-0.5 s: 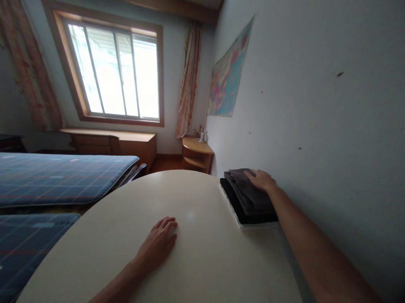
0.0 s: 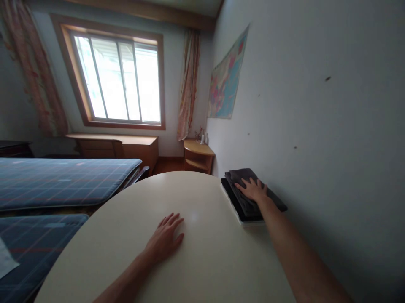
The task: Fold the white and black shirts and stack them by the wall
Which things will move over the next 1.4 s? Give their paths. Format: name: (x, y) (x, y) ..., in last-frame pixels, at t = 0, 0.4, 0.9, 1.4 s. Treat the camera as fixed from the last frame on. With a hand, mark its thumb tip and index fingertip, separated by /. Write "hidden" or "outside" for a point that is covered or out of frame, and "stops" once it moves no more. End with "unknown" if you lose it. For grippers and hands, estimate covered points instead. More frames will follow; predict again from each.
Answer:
left hand: (179, 235)/(184, 219) (183, 239)/(186, 221) stops
right hand: (236, 183)/(243, 179) (220, 207)/(221, 196) (200, 241)/(205, 222) (200, 242)/(205, 223)

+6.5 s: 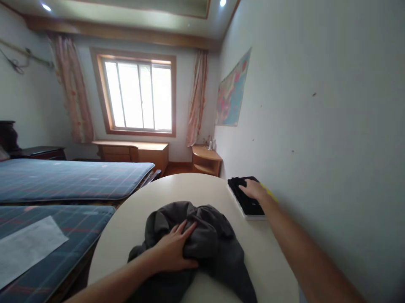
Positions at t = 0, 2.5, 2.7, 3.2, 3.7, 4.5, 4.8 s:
dark gray garment: (193, 244) (173, 287) stops
black shirt with white and yellow print: (248, 194) (207, 216) (208, 214) (214, 222) (272, 197) (191, 231) (184, 234)
black shirt: hidden (281, 214) (281, 214) (281, 214) (281, 214) (281, 214) (264, 197)
left hand: (194, 262)/(198, 222) (189, 121)/(178, 118) (187, 124)/(180, 121) (191, 129)/(188, 132) (236, 157)/(233, 154) unknown
right hand: (242, 190)/(245, 187) (250, 154)/(253, 148) (237, 160)/(244, 159) (235, 155)/(235, 159) (250, 56)/(238, 63) (248, 201)/(252, 197) (256, 194)/(254, 192)

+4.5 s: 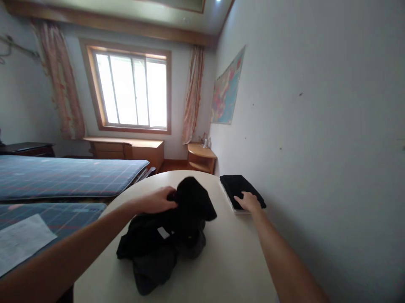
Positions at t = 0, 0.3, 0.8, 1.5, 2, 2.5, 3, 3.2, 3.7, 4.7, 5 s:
black shirt with white and yellow print: (176, 222) (171, 227) (146, 242) stops
black shirt: (240, 188) (241, 190) (235, 207) (208, 189) (208, 165) (172, 128) (177, 217) (171, 228) stops
black shirt: hidden hidden (266, 212) (266, 212) (266, 212) (266, 212) (266, 212) (266, 212) (240, 184) hidden (243, 226)
right hand: (237, 196)/(240, 192) (245, 189)/(243, 188) (252, 139)/(246, 138) (243, 134)/(238, 138) (214, 162)/(226, 140) (197, 140)/(196, 133) (232, 195)/(232, 192) (238, 197)/(241, 195) (260, 175)/(257, 174) (254, 182)/(251, 170) (270, 184)/(270, 186)

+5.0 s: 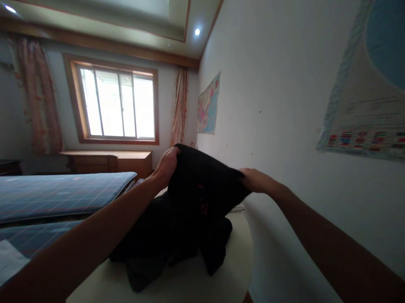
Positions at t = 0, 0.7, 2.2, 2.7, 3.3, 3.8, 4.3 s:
black shirt: (204, 194) (205, 200) (193, 156) (162, 164) (167, 209) stops
white shirt: (238, 208) (238, 208) (238, 208) (238, 208) (238, 208) (214, 186) (199, 191)
right hand: (239, 180)/(239, 182) (228, 146)/(237, 136) (207, 166)/(208, 153) (182, 156)/(183, 144) (215, 193)/(215, 190) (229, 196)/(228, 196) (218, 201)/(215, 200)

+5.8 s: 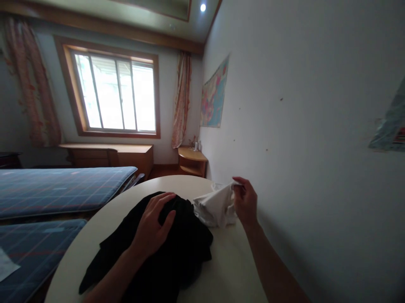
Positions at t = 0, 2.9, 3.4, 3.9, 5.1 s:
white shirt: (215, 207) (176, 230) (164, 261) stops
white shirt: (237, 199) (237, 199) (241, 196) (298, 247) (220, 240)
left hand: (174, 211)/(176, 197) (183, 219)/(182, 204) (203, 189)/(201, 179) (244, 187)/(242, 191) (202, 155)/(205, 158)
right hand: (235, 185)/(233, 179) (227, 207)/(228, 207) (262, 170)/(257, 173) (309, 124)/(288, 135) (234, 206)/(240, 217)

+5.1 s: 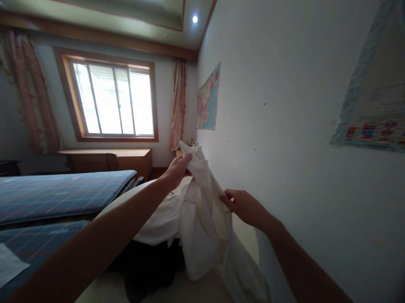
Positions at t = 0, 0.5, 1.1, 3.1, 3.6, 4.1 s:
black shirt: (154, 263) (154, 263) (154, 263) (154, 263) (156, 274) (152, 245)
white shirt: (161, 219) (161, 219) (161, 219) (161, 219) (150, 256) (144, 235)
white shirt: (206, 219) (227, 198) (210, 201) (155, 197) (166, 222) (157, 211)
left hand: (193, 155)/(196, 157) (197, 160)/(197, 159) (204, 164)/(204, 156) (156, 177)/(162, 161) (154, 249)/(165, 197) (152, 233)/(156, 196)

